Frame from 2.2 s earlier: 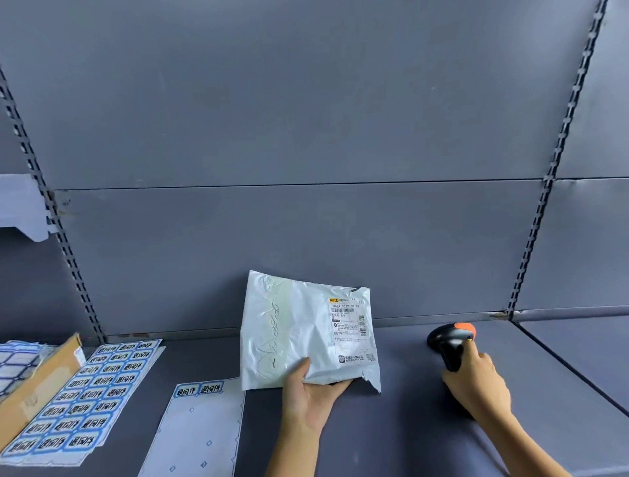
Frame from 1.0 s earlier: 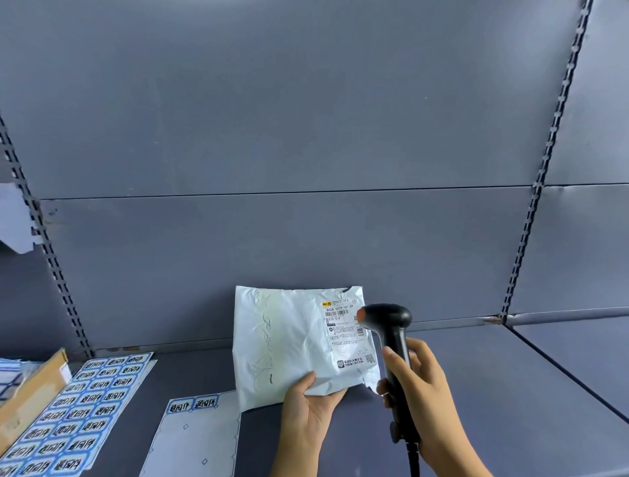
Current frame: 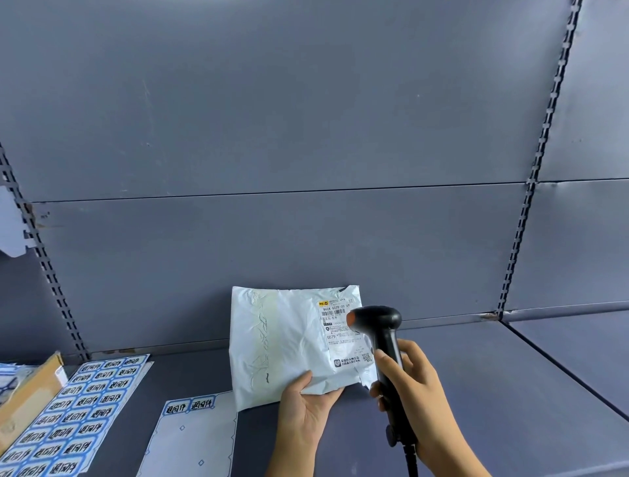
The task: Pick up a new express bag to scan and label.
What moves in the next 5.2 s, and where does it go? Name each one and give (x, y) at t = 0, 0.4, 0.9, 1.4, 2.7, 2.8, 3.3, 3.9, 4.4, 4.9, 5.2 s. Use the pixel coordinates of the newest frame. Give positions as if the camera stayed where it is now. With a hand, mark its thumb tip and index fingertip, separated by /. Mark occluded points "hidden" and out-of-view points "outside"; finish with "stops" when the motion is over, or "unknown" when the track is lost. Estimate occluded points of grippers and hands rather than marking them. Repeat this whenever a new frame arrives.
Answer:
large pale gray express bag: (297, 344) (298, 345) (299, 347) (340, 386) (330, 419) stops
black and orange barcode scanner: (387, 364) (405, 361) (445, 366) (448, 380) stops
blue-bordered label sticker: (202, 403) (202, 403) (202, 403) (202, 403) (202, 403) (202, 403) (201, 412) stops
left hand: (320, 369)/(324, 349) (320, 371)/(323, 347) (319, 374)/(324, 356) (370, 423)/(376, 412) (217, 415)/(206, 421) (216, 420)/(211, 420) (220, 416)/(214, 419) (225, 414)/(228, 399) (222, 410)/(223, 416) (220, 415)/(225, 407) (222, 415)/(228, 403)
right hand: (374, 353)/(373, 352) (388, 354)/(395, 344) (428, 427)/(449, 389) (400, 383)/(394, 373) (213, 466)/(212, 453) (217, 463)/(214, 450) (227, 448)/(228, 432) (225, 449)/(229, 432) (224, 449)/(227, 431) (224, 450)/(222, 418) (224, 451)/(225, 439)

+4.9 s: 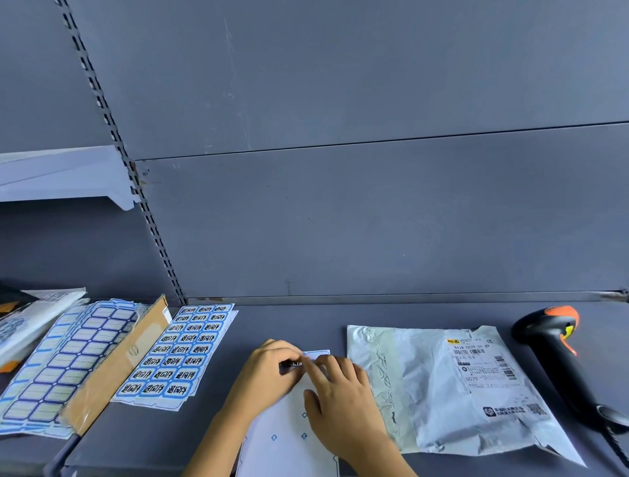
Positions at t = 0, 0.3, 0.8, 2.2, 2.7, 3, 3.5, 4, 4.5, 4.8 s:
blue-bordered label sticker: (290, 365) (290, 363) (290, 365) (295, 360) (292, 362) (294, 364) (294, 361) (293, 362) (288, 361) (276, 340)
left hand: (301, 365)/(306, 359) (303, 365)/(307, 356) (305, 363)/(301, 369) (273, 350)/(279, 355) (311, 364)/(304, 353) (308, 359)/(303, 361) (306, 363)/(297, 363) (310, 364)/(297, 361) (294, 354)/(291, 363) (267, 335)/(270, 344)
right hand: (308, 397)/(304, 369) (309, 398)/(307, 387) (310, 394)/(312, 376) (310, 392)/(314, 382) (310, 392)/(317, 377) (310, 391)/(313, 374) (310, 392)/(314, 380) (310, 392)/(315, 381) (310, 391)/(315, 378) (309, 393)/(313, 383)

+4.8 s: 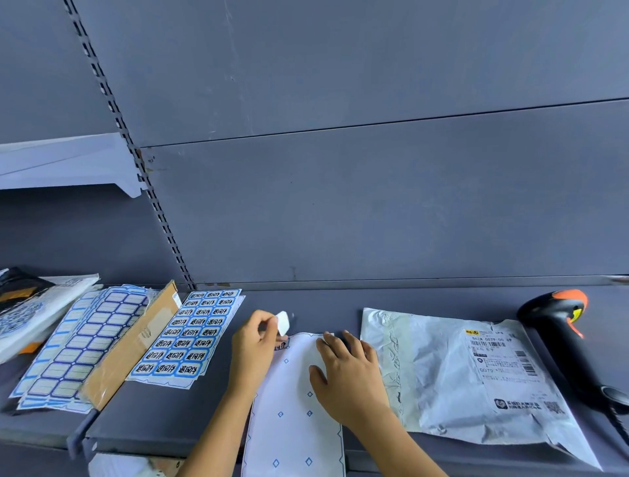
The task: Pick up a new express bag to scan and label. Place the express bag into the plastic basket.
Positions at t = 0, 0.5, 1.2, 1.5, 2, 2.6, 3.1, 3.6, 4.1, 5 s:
large pale gray express bag: (463, 379) (463, 379) (463, 379) (463, 379) (463, 379) outside hidden hidden hidden hidden
blue-bordered label sticker: (282, 323) (356, 318) (434, 325) (430, 328) (432, 328) (517, 322) hidden hidden hidden hidden
left hand: (273, 319)/(276, 327) (347, 312)/(341, 324) (406, 369)/(405, 335) (403, 373)/(405, 340) (395, 377)/(396, 357) (428, 373)/(411, 333) outside unknown
right hand: (314, 373)/(319, 365) (359, 310)/(359, 332) (449, 323)/(454, 329) (433, 318)/(444, 305) (483, 359)/(510, 335) (618, 403)/(601, 369) unknown

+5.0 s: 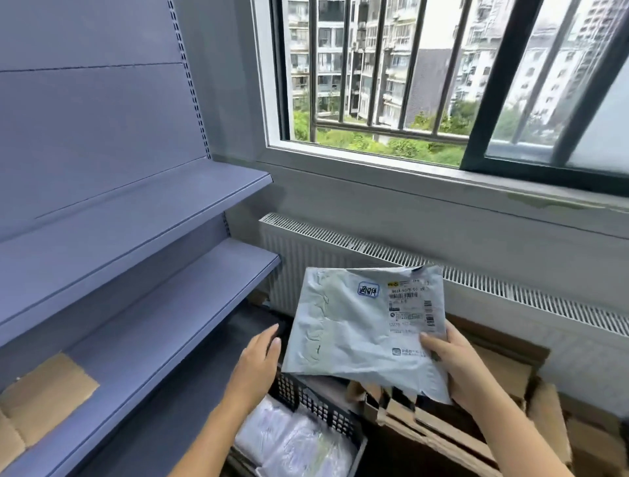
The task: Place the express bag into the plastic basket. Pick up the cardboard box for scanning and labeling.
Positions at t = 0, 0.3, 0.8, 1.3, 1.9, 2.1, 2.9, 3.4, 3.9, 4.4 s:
large pale gray express bag: (369, 328) (322, 294) (252, 339) (260, 396) (269, 429) (268, 427) (267, 423) (267, 423) hidden hidden
blue-bordered label sticker: (369, 290) (314, 260) (234, 314) (246, 382) (259, 417) (259, 415) hidden hidden hidden hidden
left hand: (277, 337)/(278, 321) (252, 314)/(245, 308) (238, 379)/(224, 372) (254, 410)/(242, 417) (264, 454)/(256, 451) (263, 458)/(258, 460) outside outside outside outside
right hand: (416, 337)/(413, 319) (358, 289)/(351, 276) (282, 308)/(275, 305) (307, 374)/(303, 373) (304, 409)/(300, 411) (301, 409)/(298, 411) (273, 468)/(268, 467) outside outside outside

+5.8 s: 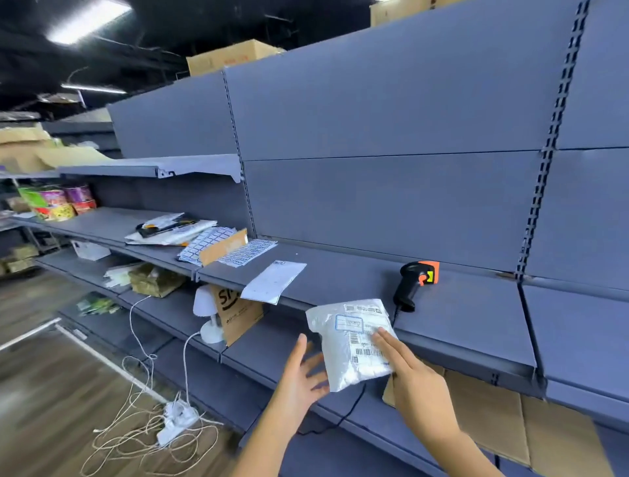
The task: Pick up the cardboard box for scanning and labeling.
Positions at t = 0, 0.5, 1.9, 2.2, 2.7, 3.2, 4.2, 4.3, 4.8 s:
black and orange barcode scanner: (413, 283) (413, 283) (415, 281) (420, 279) (355, 241) (346, 240) (422, 288) stops
small white padded express bag: (353, 341) (293, 295) (342, 246) (352, 245) (350, 242) (347, 242) (349, 242) (351, 245) (351, 277)
left hand: (308, 334)/(323, 342) (275, 307)/(276, 292) (332, 255)/(334, 252) (341, 256)/(344, 252) (341, 254)/(345, 249) (342, 254)/(344, 248) (340, 255)/(345, 250) (340, 256)/(347, 253) (301, 259)/(303, 261)
right hand: (408, 404)/(371, 338) (312, 331)/(332, 308) (394, 285)/(416, 277) (403, 284)/(416, 279) (340, 240)/(344, 230) (331, 238)/(335, 228) (365, 255)/(388, 247) (358, 246)/(369, 244) (362, 272)/(378, 275)

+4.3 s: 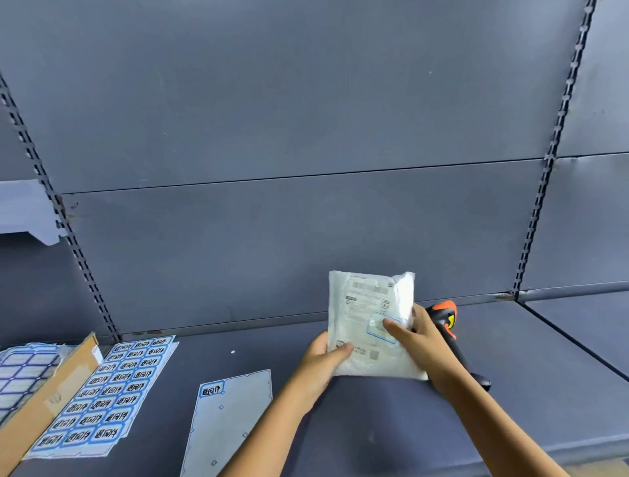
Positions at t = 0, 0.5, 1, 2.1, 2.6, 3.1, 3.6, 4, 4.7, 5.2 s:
white label backing sheet: (228, 425) (228, 425) (228, 425) (223, 463) stops
small white padded express bag: (372, 324) (382, 377) stops
left hand: (350, 346)/(352, 334) (270, 373)/(278, 376) (218, 399)/(207, 366) (219, 393)/(217, 390) (218, 382)/(227, 377) (221, 389)/(226, 378) (224, 397)/(221, 393) (221, 397)/(221, 389) (218, 394)/(219, 381) (220, 396)/(220, 394)
right hand: (383, 322)/(387, 311) (391, 359)/(407, 352) (250, 393)/(244, 370) (231, 422)/(225, 387) (228, 421)/(235, 406) (228, 416)/(228, 381) (230, 417)/(223, 391) stops

